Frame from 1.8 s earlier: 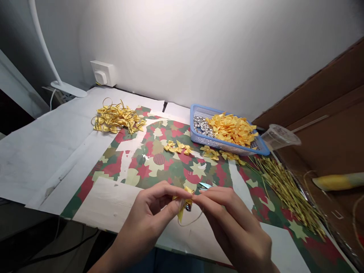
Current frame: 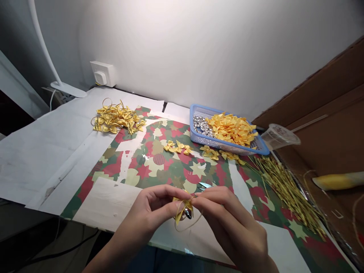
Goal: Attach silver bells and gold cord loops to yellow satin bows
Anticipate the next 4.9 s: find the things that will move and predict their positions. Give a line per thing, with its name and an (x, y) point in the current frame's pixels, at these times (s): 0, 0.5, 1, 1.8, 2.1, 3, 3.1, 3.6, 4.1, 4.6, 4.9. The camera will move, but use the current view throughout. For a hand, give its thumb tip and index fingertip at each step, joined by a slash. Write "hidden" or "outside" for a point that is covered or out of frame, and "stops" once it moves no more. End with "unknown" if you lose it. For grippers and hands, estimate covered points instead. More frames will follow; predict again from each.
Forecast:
yellow satin bow with silver bell and gold cord loop: (185, 208) (186, 206) (184, 207) (184, 209) (184, 209) (180, 205) (181, 204) (182, 204) (184, 211) (184, 177) (187, 127)
left hand: (187, 201)/(191, 201) (187, 200)/(192, 203) (186, 199)/(190, 200) (187, 202)/(193, 203) (186, 203)/(192, 202) (182, 199)/(188, 197) (182, 197)/(186, 196) (182, 196)/(169, 195) (184, 201)/(164, 204) (188, 173)/(169, 172) (192, 126)/(172, 123)
right hand: (203, 209)/(191, 205) (203, 207)/(191, 203) (206, 207)/(191, 202) (202, 209)/(191, 205) (202, 208)/(190, 205) (199, 203)/(190, 203) (200, 203)/(190, 202) (195, 207)/(188, 205) (192, 206)/(186, 206) (192, 169)/(188, 178) (194, 122)/(191, 129)

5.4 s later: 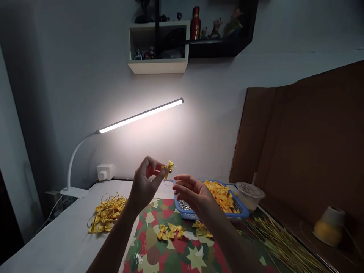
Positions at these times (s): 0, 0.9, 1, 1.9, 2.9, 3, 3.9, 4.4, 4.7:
yellow satin bow with silver bell and gold cord loop: (169, 168) (183, 192) (183, 192) (181, 186) (181, 184) (183, 186) (186, 195) stops
left hand: (166, 168)/(154, 174) (183, 189)/(169, 194) (183, 190)/(171, 195) (179, 185)/(164, 189) (178, 183)/(164, 188) (180, 185)/(165, 189) (187, 192)/(168, 191) stops
right hand: (176, 185)/(175, 180) (191, 190)/(184, 191) (191, 191)/(184, 193) (188, 184)/(189, 178) (192, 182)/(190, 178) (190, 185)/(185, 181) (199, 183)/(199, 186) (211, 188)/(211, 193) (214, 192)/(215, 199)

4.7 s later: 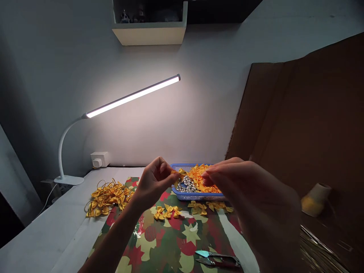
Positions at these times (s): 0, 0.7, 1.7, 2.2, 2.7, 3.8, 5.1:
left hand: (181, 173)/(161, 175) (180, 172)/(161, 174) (182, 173)/(166, 173) (180, 170)/(166, 171) (180, 171)/(160, 173) (179, 169)/(161, 171) (183, 184)/(170, 176)
right hand: (210, 173)/(210, 180) (226, 175)/(228, 190) (235, 162)/(241, 177) (225, 152)/(222, 158) (219, 161)/(219, 169) (186, 167)/(184, 171) (193, 179)/(189, 187)

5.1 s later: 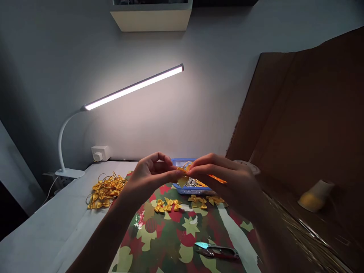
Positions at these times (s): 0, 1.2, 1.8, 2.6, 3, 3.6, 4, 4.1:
yellow satin bow with silver bell and gold cord loop: (184, 175) (186, 166) (187, 165) (190, 165) (189, 162) (186, 162) stops
left hand: (185, 178)/(171, 169) (181, 162)/(169, 166) (182, 162)/(179, 165) (184, 163)/(185, 168) (191, 171)/(189, 170) (186, 168)/(186, 172) (187, 170)/(188, 176) (188, 171)/(188, 175)
right hand: (195, 173)/(190, 181) (193, 169)/(190, 175) (194, 166)/(193, 173) (196, 166)/(194, 171) (195, 165)/(194, 170) (194, 165)/(191, 170) stops

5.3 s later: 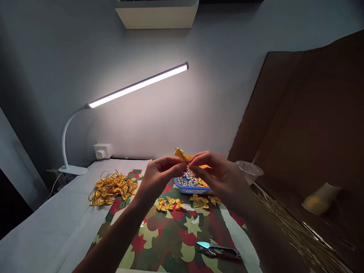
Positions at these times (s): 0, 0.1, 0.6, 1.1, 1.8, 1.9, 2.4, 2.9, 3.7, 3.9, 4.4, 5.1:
right hand: (191, 165)/(192, 169) (192, 164)/(193, 167) (192, 165)/(191, 168) (195, 165)/(195, 170) (196, 164)/(195, 172) (196, 164)/(195, 172) (196, 165)/(194, 171) (197, 165)/(195, 171) (197, 167)/(192, 172) (199, 168)/(191, 174) (199, 168)/(193, 173) (195, 169)/(193, 174)

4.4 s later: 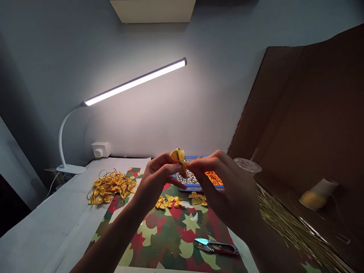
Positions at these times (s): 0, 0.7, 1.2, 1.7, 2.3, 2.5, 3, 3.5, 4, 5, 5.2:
yellow satin bow with silver bell and gold cord loop: (179, 158) (180, 159) (180, 159) (181, 160) (181, 161) (183, 160) (181, 192) (184, 237) (183, 231) stops
left hand: (183, 167)/(184, 168) (182, 169)/(186, 169) (182, 169)/(182, 172) (187, 173)/(184, 171) (189, 176)/(184, 172) (186, 170)/(179, 170) (183, 196)/(178, 201) (181, 235)/(179, 246) (182, 232)/(180, 242) stops
right hand: (196, 166)/(190, 171) (192, 167)/(191, 172) (192, 166)/(190, 172) (194, 167)/(190, 175) (195, 172)/(187, 178) (194, 169)/(188, 174) (189, 191)/(189, 199) (185, 226)/(186, 233) (189, 234)/(188, 241) stops

